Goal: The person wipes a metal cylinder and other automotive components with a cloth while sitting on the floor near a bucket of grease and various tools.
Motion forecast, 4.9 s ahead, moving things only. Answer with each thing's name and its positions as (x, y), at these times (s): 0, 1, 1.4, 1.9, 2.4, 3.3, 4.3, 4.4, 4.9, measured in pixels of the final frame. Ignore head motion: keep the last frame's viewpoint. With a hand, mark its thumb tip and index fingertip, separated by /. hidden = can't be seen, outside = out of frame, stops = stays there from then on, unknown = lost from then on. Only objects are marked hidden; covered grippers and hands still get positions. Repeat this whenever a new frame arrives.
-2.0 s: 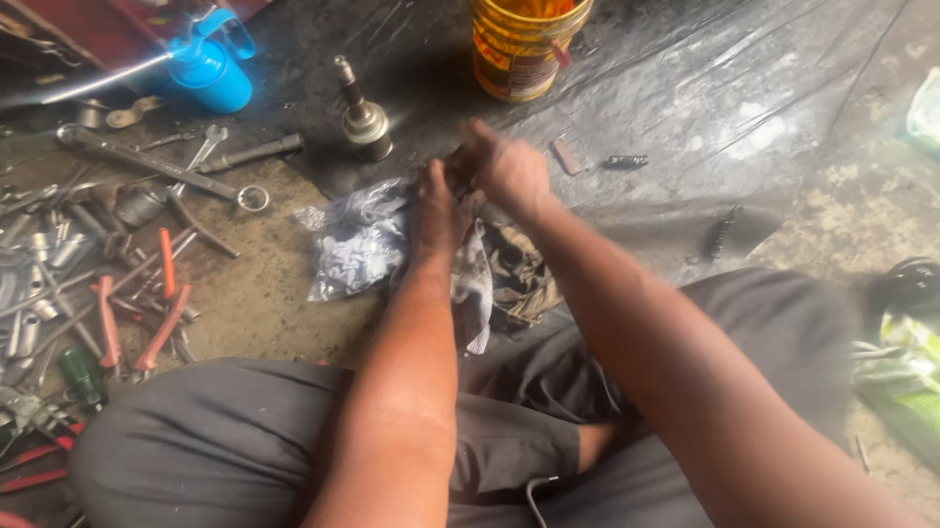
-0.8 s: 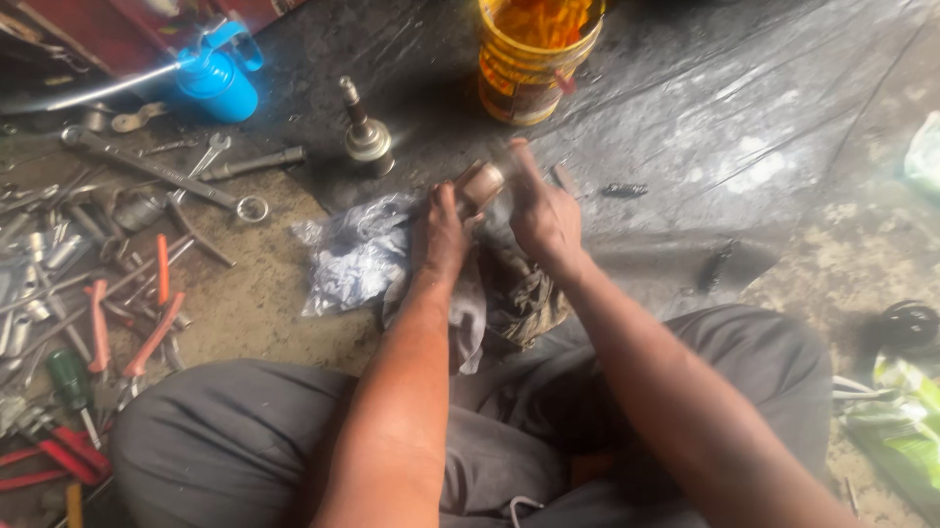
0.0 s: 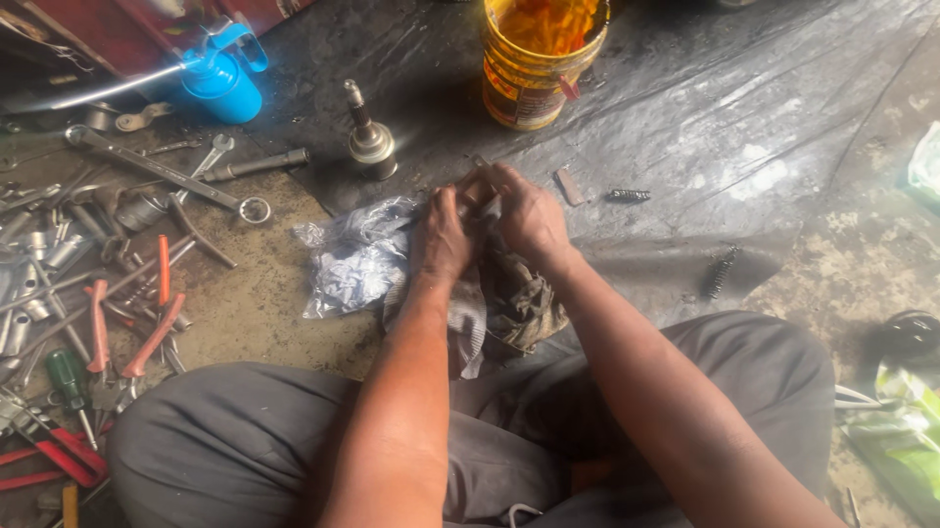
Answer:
right hand: (507, 194)/(496, 155) (501, 197)/(488, 179) (512, 201)/(496, 179) (511, 196)/(500, 170) (490, 198)/(482, 185) (489, 198)/(475, 188) (490, 205)/(482, 175) stops

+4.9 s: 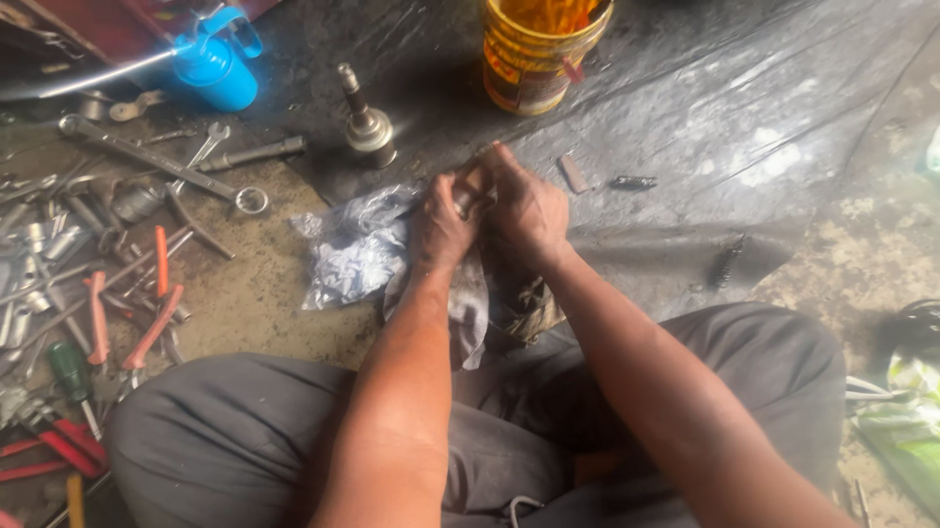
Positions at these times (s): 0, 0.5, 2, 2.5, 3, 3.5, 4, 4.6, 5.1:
small piece of sandpaper: (573, 173) (573, 173) (573, 173) (577, 163) (531, 175) (497, 173) hidden hidden hidden
left hand: (486, 198)/(452, 173) (489, 202)/(452, 166) (474, 193)/(448, 163) (483, 192)/(450, 160) (479, 196)/(461, 172) (474, 202)/(456, 174) (463, 201)/(457, 172) stops
right hand: (489, 195)/(482, 162) (495, 182)/(486, 153) (482, 187)/(474, 144) (572, 168)/(571, 161) (526, 168)/(521, 152) (490, 209)/(484, 166) (482, 246)/(485, 166) (471, 223)/(488, 155) (471, 229)/(485, 159)

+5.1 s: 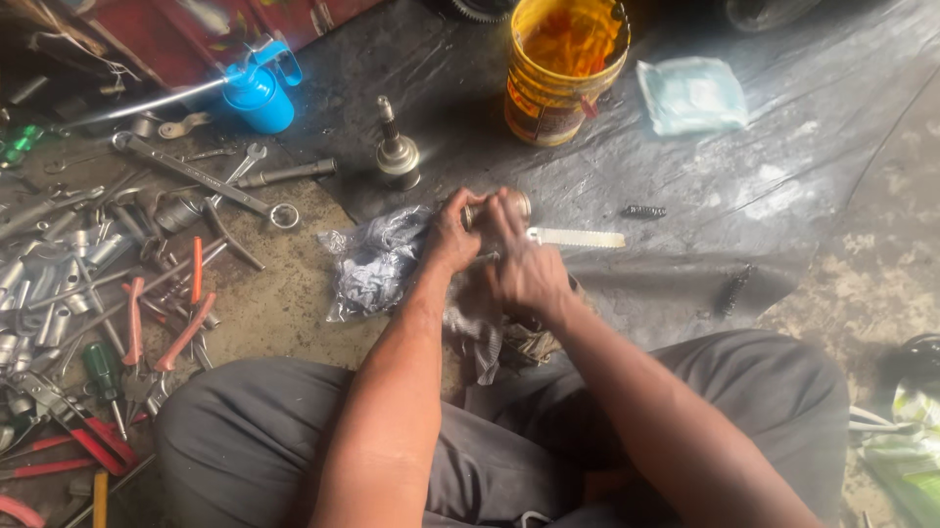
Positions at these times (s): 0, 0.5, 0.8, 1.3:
metal cylinder: (488, 211) (482, 214) (491, 213) (508, 215)
left hand: (482, 227)/(480, 204) (495, 226)/(480, 202) (496, 229)/(482, 203) (496, 212)/(477, 185)
right hand: (492, 255)/(508, 191) (498, 257)/(518, 185) (495, 235)/(511, 182) (529, 267)/(534, 263)

